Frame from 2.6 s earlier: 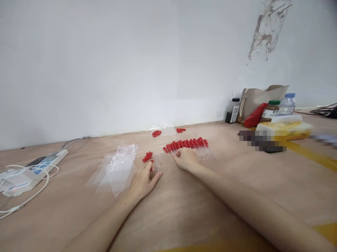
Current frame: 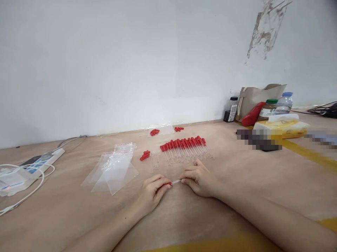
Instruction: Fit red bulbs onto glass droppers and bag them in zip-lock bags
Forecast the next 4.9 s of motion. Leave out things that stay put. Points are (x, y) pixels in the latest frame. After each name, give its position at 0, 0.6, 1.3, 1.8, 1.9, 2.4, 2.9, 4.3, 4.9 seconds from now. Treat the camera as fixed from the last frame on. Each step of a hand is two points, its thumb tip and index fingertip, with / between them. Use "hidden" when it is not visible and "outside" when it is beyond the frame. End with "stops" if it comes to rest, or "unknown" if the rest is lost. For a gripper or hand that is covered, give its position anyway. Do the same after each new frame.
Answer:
red rubber bulb: hidden hidden hidden hidden hidden hidden (146, 153) (156, 169) (162, 173)
glass dropper tube: hidden hidden hidden hidden hidden hidden hidden (179, 160) (174, 170)
left hand: (170, 184)/(174, 186) (170, 187)/(173, 187) (159, 177)/(158, 181) (159, 178)/(159, 181) (159, 177)/(159, 181) (152, 170)/(152, 174) (149, 155)/(150, 153) (153, 170)/(158, 168) (165, 176)/(162, 176)
right hand: (184, 179)/(180, 183) (181, 182)/(183, 189) (185, 154)/(188, 161) (175, 148)/(179, 152) (175, 148)/(179, 153) (157, 159)/(162, 159) (157, 159)/(159, 160) (188, 163)/(181, 161) (183, 170)/(181, 173)

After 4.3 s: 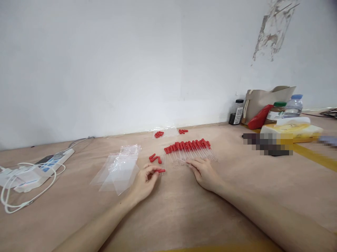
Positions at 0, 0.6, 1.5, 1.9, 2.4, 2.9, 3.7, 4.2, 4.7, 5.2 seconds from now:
red rubber bulb: (161, 171) (167, 176) (169, 179) (167, 183) (166, 172) (176, 145) hidden hidden hidden hidden
glass dropper tube: (184, 163) (179, 172) (179, 176) (179, 179) (177, 176) (180, 152) hidden hidden hidden hidden
red rubber bulb: (160, 160) (160, 160) (160, 160) (160, 160) (160, 160) (160, 160) (160, 160) (154, 158) (166, 171) (166, 175)
glass dropper tube: hidden hidden hidden hidden hidden hidden (165, 163) (172, 163) (181, 165) (178, 173)
left hand: (158, 172)/(163, 170) (170, 178)/(167, 178) (172, 180)/(175, 182) (173, 183)/(174, 184) (164, 174)/(168, 165) (159, 174)/(159, 163) (159, 161)/(156, 164) (159, 157)/(156, 163) (167, 173)/(170, 172) (170, 177)/(172, 177)
right hand: (193, 166)/(185, 163) (188, 173)/(186, 175) (186, 175)/(184, 178) (184, 178)/(185, 183) (183, 177)/(184, 182) (179, 149)/(181, 155) (166, 159)/(170, 161) (163, 160)/(165, 160) (191, 169)/(184, 166) (188, 175)/(183, 176)

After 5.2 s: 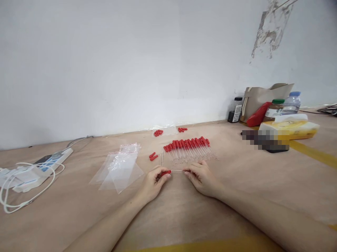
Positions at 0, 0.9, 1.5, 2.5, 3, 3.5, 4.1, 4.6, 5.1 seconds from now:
red rubber bulb: (166, 172) (170, 181) (168, 176) (169, 147) hidden hidden hidden hidden hidden
glass dropper tube: (178, 170) (180, 178) (176, 177) hidden hidden hidden hidden hidden hidden
red rubber bulb: (152, 155) (152, 155) (152, 155) (152, 155) (153, 154) (154, 154) (167, 172) (169, 173) (173, 179)
glass dropper tube: (163, 159) (163, 159) (163, 159) (163, 159) (163, 159) (170, 162) (179, 166) (178, 172) (180, 177)
left hand: (170, 174)/(171, 174) (174, 183)/(176, 183) (169, 178)/(175, 178) (159, 170)/(158, 171) (156, 157)/(154, 156) (153, 156)/(155, 155) (170, 173)/(171, 173) (170, 175)/(173, 174) (174, 180)/(176, 181)
right hand: (188, 173)/(183, 173) (188, 177)/(185, 179) (182, 179)/(180, 183) (169, 152)/(173, 155) (163, 155)/(165, 154) unknown

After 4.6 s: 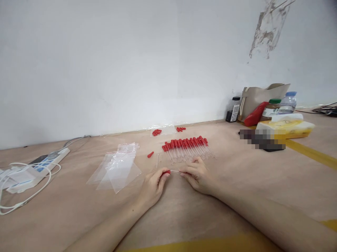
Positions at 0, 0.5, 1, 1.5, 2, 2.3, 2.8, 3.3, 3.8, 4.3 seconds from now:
red rubber bulb: (167, 172) (171, 178) (171, 181) (174, 159) (172, 144) hidden hidden hidden hidden hidden
glass dropper tube: (176, 172) (178, 176) (177, 179) (182, 166) hidden hidden hidden hidden hidden hidden
red rubber bulb: (151, 155) (151, 155) (151, 155) (151, 155) (151, 155) (151, 155) (153, 153) (165, 169) (165, 171) (165, 174)
glass dropper tube: (157, 161) (157, 161) (157, 161) (157, 161) (157, 161) (157, 161) (168, 163) (178, 165) (177, 170) (177, 174)
left hand: (168, 174)/(171, 174) (172, 180)/(174, 180) (173, 183)/(175, 183) (159, 171)/(159, 166) (158, 173)/(156, 174) (155, 168)/(154, 170) (155, 154)/(154, 156) (168, 173)/(170, 174) stops
right hand: (183, 174)/(179, 174) (185, 174)/(181, 176) (181, 178)/(181, 183) (184, 166)/(185, 173) (171, 148)/(173, 151) (163, 153)/(169, 154) unknown

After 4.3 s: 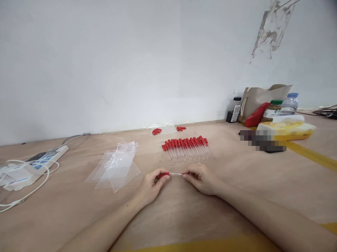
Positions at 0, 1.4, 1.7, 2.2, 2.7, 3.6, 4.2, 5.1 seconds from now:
red rubber bulb: (165, 174) (157, 160) (158, 149) (161, 147) stops
glass dropper tube: (177, 174) (163, 177) (162, 161) (162, 157) stops
clear zip-lock bag: (122, 172) (122, 172) (122, 172) (122, 172) (126, 172) (178, 196) (175, 196) (176, 190)
left hand: (168, 176)/(169, 176) (164, 162)/(161, 162) (161, 148)/(161, 148) (162, 147)/(161, 146) (125, 165)/(120, 158) (166, 199)/(172, 178) unknown
right hand: (185, 176)/(182, 178) (176, 178)/(174, 181) (188, 170)/(188, 175) (188, 170)/(187, 175) (188, 171)/(186, 175) (192, 167)/(192, 170) (198, 207)/(187, 193) (183, 149)/(185, 149)

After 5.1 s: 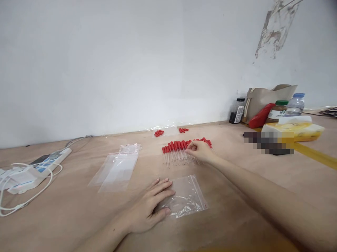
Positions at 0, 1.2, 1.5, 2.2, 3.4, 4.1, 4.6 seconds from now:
clear zip-lock bag: (183, 196) (180, 188) (181, 188) (181, 188) (184, 188) stops
glass dropper with red bulb: (192, 149) (211, 165) (206, 168) (186, 187) stops
glass dropper with red bulb: hidden hidden hidden hidden (178, 144) (214, 164) (194, 180)
left hand: (168, 211)/(176, 192) (165, 202)/(171, 185) (165, 203)/(170, 183) (171, 204)/(176, 183) (166, 201)/(174, 187) (165, 200)/(170, 182) (165, 200)/(170, 181)
right hand: (186, 151)/(188, 151) (218, 152)/(218, 156) (210, 159)/(212, 162) (195, 185)/(195, 184) (176, 138)/(176, 140) (219, 153)/(220, 157) (201, 177)/(201, 177)

